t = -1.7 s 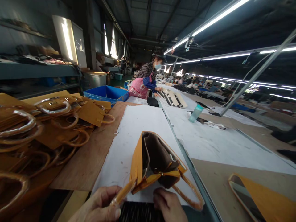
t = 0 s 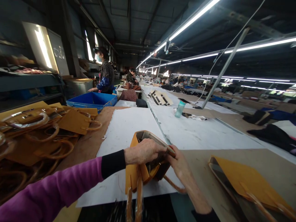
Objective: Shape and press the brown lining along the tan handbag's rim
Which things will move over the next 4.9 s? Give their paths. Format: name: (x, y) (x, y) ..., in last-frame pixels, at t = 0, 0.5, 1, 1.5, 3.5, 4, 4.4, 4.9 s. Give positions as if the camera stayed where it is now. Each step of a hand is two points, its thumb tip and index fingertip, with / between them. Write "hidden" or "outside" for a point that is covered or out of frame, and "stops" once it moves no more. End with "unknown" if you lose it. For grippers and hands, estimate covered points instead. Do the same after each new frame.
tan handbag with brown lining: (147, 162) (144, 161) (141, 158) stops
left hand: (157, 154)/(159, 156) (154, 152)/(153, 153) (150, 146)/(149, 146) (150, 149)/(148, 149) (151, 149)/(150, 151) (152, 145)/(151, 148) (153, 144)/(154, 146) (153, 144)/(156, 146)
right hand: (165, 154)/(165, 151) (162, 159)/(160, 149) (162, 155)/(160, 146) (161, 153)/(158, 150) (160, 156)/(161, 151) (158, 148)/(159, 146) (158, 147)/(157, 148) (161, 146)/(159, 147)

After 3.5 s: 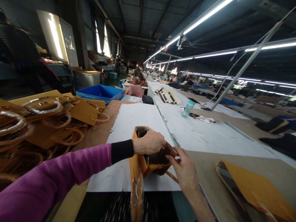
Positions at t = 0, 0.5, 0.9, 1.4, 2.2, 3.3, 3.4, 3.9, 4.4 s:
left hand: (160, 146)/(158, 148) (161, 143)/(160, 145) (162, 142)/(163, 144) (163, 141)/(165, 144) (153, 142)/(151, 143) (152, 136)/(151, 140) (152, 136)/(151, 140) (151, 137)/(150, 140) (145, 134)/(148, 135)
right hand: (169, 155)/(171, 149) (168, 147)/(168, 144) (168, 145)/(166, 146) (171, 144)/(168, 145) (168, 147)/(168, 152) (168, 145)/(166, 146) (166, 144)/(166, 147) (161, 139)/(161, 144) (167, 141)/(169, 146)

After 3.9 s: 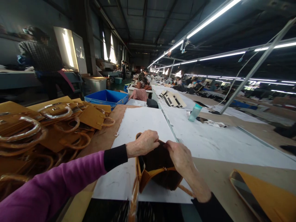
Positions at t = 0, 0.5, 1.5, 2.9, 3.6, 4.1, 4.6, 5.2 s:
tan handbag with brown lining: (157, 166) (161, 167) (160, 167) (159, 166) (160, 166) (160, 169) (165, 168) (157, 156)
left hand: (157, 143)/(155, 146) (151, 140)/(153, 141) (156, 139)/(156, 141) (155, 136)/(157, 137) (156, 138)/(156, 140) (155, 138)/(156, 140) (167, 143)/(165, 133) (136, 144)/(143, 144)
right hand: (167, 145)/(168, 150) (174, 147)/(176, 153) (168, 140)/(170, 145) (163, 138)/(161, 140) (172, 145)/(174, 152) (178, 156)/(184, 168) (167, 141)/(165, 138) (178, 149)/(179, 153)

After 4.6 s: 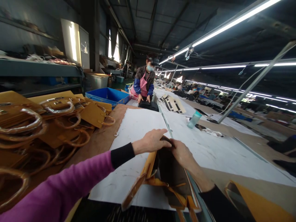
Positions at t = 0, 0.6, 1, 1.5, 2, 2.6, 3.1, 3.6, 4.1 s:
tan handbag with brown lining: (166, 174) (159, 161) (159, 168) (158, 165) (161, 168) (161, 169) (160, 167) stops
left hand: (170, 148)/(168, 138) (139, 147)/(145, 148) (144, 148)/(147, 148) (145, 142)/(148, 143) (161, 145)/(163, 143) (166, 145)/(167, 144) (168, 143)/(169, 144) (167, 143)/(168, 145) (154, 144)/(154, 146)
right hand: (169, 146)/(166, 143) (180, 155)/(180, 159) (176, 157)/(176, 163) (173, 153)/(177, 161) (173, 152)/(177, 161) (174, 148)/(175, 154) (175, 146)/(173, 150) (173, 145)/(171, 147) (170, 143)/(167, 145)

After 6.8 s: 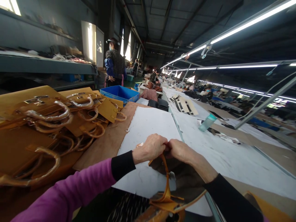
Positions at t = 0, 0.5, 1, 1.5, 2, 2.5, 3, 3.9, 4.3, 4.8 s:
tan handbag with brown lining: (176, 179) (184, 167) (179, 166) (173, 169) (174, 172) (172, 174) (172, 173) (172, 172) (171, 173) (170, 171)
left hand: (166, 147)/(166, 151) (152, 142)/(151, 138) (161, 146)/(164, 142) (163, 142)/(173, 138) (176, 152)/(174, 153) (175, 159)/(175, 163) (176, 157)/(177, 165) (171, 149)/(171, 148) (169, 147)/(171, 148) (167, 146)/(169, 146)
right hand: (167, 158)/(166, 153) (217, 165)/(215, 158) (195, 173)/(195, 171) (202, 171)/(206, 159) (193, 165)/(195, 171) (191, 164)/(192, 167) (190, 164)/(191, 168) (190, 163)/(189, 166) (188, 161)/(187, 152) (188, 156)/(184, 154)

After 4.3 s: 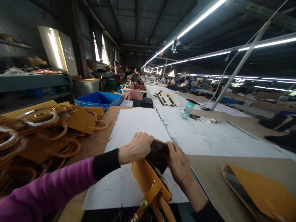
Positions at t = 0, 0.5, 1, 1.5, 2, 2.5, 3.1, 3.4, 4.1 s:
tan handbag with brown lining: (152, 171) (152, 170) (153, 167) (152, 166) (152, 167) (152, 167) (152, 167) (151, 167) (153, 165)
left hand: (147, 144)/(150, 145) (145, 144)/(148, 144) (149, 141)/(149, 142) (146, 140)/(147, 140) (148, 139)/(148, 141) (146, 138)/(148, 140) (145, 139)/(148, 140) (145, 138)/(150, 134) (147, 138)/(151, 133)
right hand: (168, 154)/(166, 144) (167, 149)/(164, 147) (166, 143)/(165, 146) (162, 146)/(165, 140) (163, 142)/(161, 142) (162, 140)/(160, 141) (157, 139)/(156, 143) (152, 138)/(150, 141) (168, 142)/(167, 148)

